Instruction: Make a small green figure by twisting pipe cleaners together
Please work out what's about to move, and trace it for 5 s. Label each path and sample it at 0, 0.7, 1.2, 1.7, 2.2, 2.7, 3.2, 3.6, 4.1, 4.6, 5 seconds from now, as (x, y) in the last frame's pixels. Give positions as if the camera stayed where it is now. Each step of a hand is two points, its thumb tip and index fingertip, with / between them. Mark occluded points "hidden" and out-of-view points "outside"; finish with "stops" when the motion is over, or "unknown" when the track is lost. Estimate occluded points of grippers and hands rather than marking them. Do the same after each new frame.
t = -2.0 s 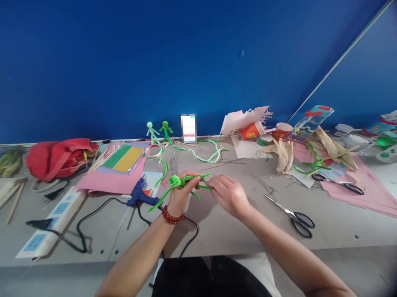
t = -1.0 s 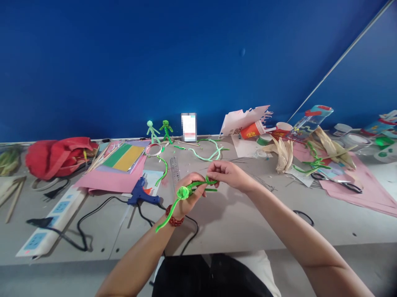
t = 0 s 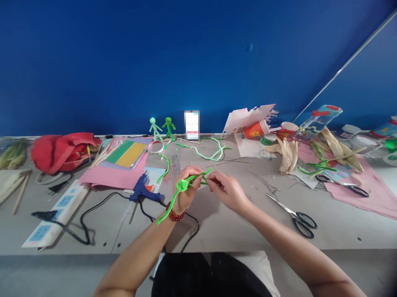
green pipe cleaner figure in progress: (187, 182) (195, 187) (190, 192) (184, 182) (184, 177) (188, 180) (191, 182) (191, 186) (186, 181) (183, 179) (185, 182)
left hand: (202, 177)/(200, 177) (213, 187)/(212, 187) (209, 187)/(210, 189) (203, 179)/(200, 178) (202, 176)/(197, 174) (204, 178)/(203, 177) (207, 180)/(206, 179) (208, 184)/(206, 182) (203, 179)/(201, 178) stops
right hand: (209, 182)/(209, 186) (210, 178)/(215, 181) (210, 183)/(210, 186) (209, 185)/(210, 188) (209, 178)/(205, 174) (209, 179)/(208, 176) (209, 175)/(211, 179) (206, 176)/(210, 179) (211, 176)/(207, 179) (209, 180)/(202, 179) (208, 178)/(207, 179)

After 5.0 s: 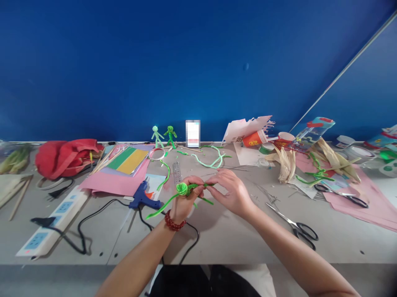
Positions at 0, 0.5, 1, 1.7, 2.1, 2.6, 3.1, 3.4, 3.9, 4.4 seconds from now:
green pipe cleaner figure in progress: (186, 189) (187, 190) (187, 188) (186, 182) (189, 182) (192, 182) (189, 181) (190, 185) (191, 184) (188, 184)
black-handled scissors: (295, 226) (295, 226) (295, 226) (295, 226) (295, 226) (295, 226) (295, 226) (295, 226) (296, 225) (265, 220)
right hand: (209, 186)/(207, 186) (209, 187)/(209, 188) (209, 188)/(209, 189) (210, 187)/(207, 180) (213, 186)/(211, 185) (213, 187)/(214, 190) (216, 185)/(213, 184) (215, 185)/(212, 181) (311, 235)/(311, 233) (278, 234)/(277, 233)

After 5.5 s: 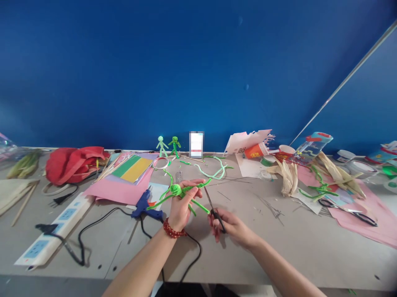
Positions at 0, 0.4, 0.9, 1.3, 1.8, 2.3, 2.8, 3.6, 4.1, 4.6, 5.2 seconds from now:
green pipe cleaner figure in progress: (181, 191) (181, 192) (189, 194) (189, 194) (192, 194) (192, 193) (194, 193) (195, 194) (198, 196) (203, 191) (207, 193)
black-handled scissors: (213, 211) (217, 208) (220, 206) (219, 206) (220, 205) (219, 206) (220, 209) (233, 217) stops
left hand: (197, 188)/(195, 189) (196, 187)/(194, 187) (204, 191)/(202, 191) (204, 192)/(203, 192) (208, 193)/(205, 193) (207, 192)/(205, 192) (209, 192)/(207, 193) (207, 194)/(209, 194) (208, 196)/(210, 195) (209, 193)/(210, 192) (213, 195)/(213, 197)
right hand: (213, 222)/(212, 225) (218, 219)/(216, 221) (219, 213)/(219, 218) (216, 212)/(219, 219) (216, 210)/(220, 219) (215, 211)/(224, 220) (213, 212)/(224, 221) (241, 227)/(243, 222) (217, 196)/(215, 198) (217, 197)/(214, 196) (220, 194)/(218, 198)

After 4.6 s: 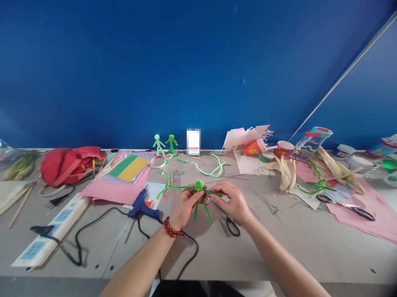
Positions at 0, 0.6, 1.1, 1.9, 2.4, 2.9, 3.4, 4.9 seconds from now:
green pipe cleaner figure in progress: (199, 189) (203, 191) (206, 189) (211, 199) (205, 194) (205, 195) (205, 195) (210, 201)
short green pipe cleaner piece: (216, 156) (216, 156) (216, 156) (216, 156) (216, 156) (204, 153) (206, 147) (234, 208)
left hand: (204, 192)/(206, 190) (208, 193)/(209, 195) (205, 191)/(204, 189) (207, 196)/(205, 195) (203, 190)/(201, 191) (202, 194)/(200, 191) (201, 193)/(200, 190) (201, 209)/(209, 207)
right hand: (212, 195)/(210, 194) (216, 192)/(214, 196) (216, 193)/(215, 195) (221, 192)/(218, 195) (227, 178)/(228, 182) (202, 156)/(203, 151) (210, 148)/(210, 148) (211, 199)/(214, 202)

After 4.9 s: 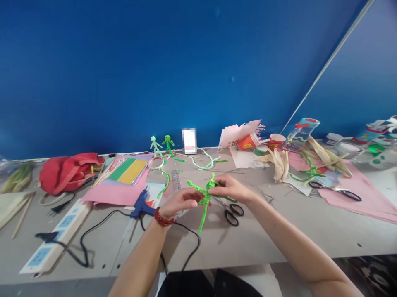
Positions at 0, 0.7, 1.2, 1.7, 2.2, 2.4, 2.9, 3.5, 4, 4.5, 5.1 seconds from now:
green pipe cleaner figure in progress: (207, 195) (202, 188) stops
short green pipe cleaner piece: (228, 197) (219, 188) (217, 188) (215, 189) (225, 185) (225, 186) (220, 194) (219, 194) hidden hidden hidden
left hand: (198, 202)/(207, 200) (205, 192)/(205, 190) (203, 190)/(201, 186) (205, 189)/(201, 187) (205, 191)/(203, 190) (206, 193)/(206, 190) (204, 192)/(205, 190) (205, 193)/(205, 190) stops
right hand: (208, 192)/(211, 195) (209, 193)/(213, 197) (212, 191)/(209, 192) (216, 185)/(214, 190) (216, 186)/(220, 188) (212, 189)/(216, 192) (212, 193)/(212, 194) (212, 193)/(210, 193) (214, 196)/(209, 192) (212, 194)/(210, 191) (211, 194)/(213, 195)

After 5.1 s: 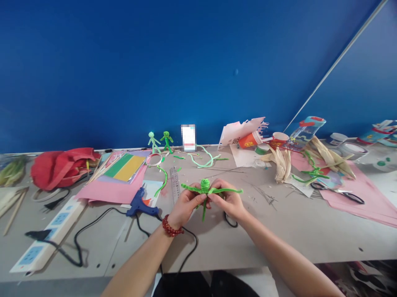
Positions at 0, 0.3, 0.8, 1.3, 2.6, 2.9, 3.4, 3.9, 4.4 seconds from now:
short green pipe cleaner piece: hidden (234, 189) (229, 190) (216, 193) (235, 169) (236, 168) (246, 176) hidden hidden
left hand: (206, 195)/(205, 192) (204, 193)/(203, 192) (204, 193)/(204, 193) (206, 192)/(204, 194) (207, 197)/(201, 200) (205, 194)/(201, 199) (203, 190)/(202, 200) (202, 192)/(202, 201) (200, 192)/(202, 197)
right hand: (210, 195)/(213, 197) (233, 187)/(221, 185) (228, 181)/(229, 191) (220, 189)/(215, 190) (201, 191)/(204, 195) (201, 188)/(199, 193) (210, 189)/(210, 194) (212, 200)/(205, 199) (208, 200)/(201, 198)

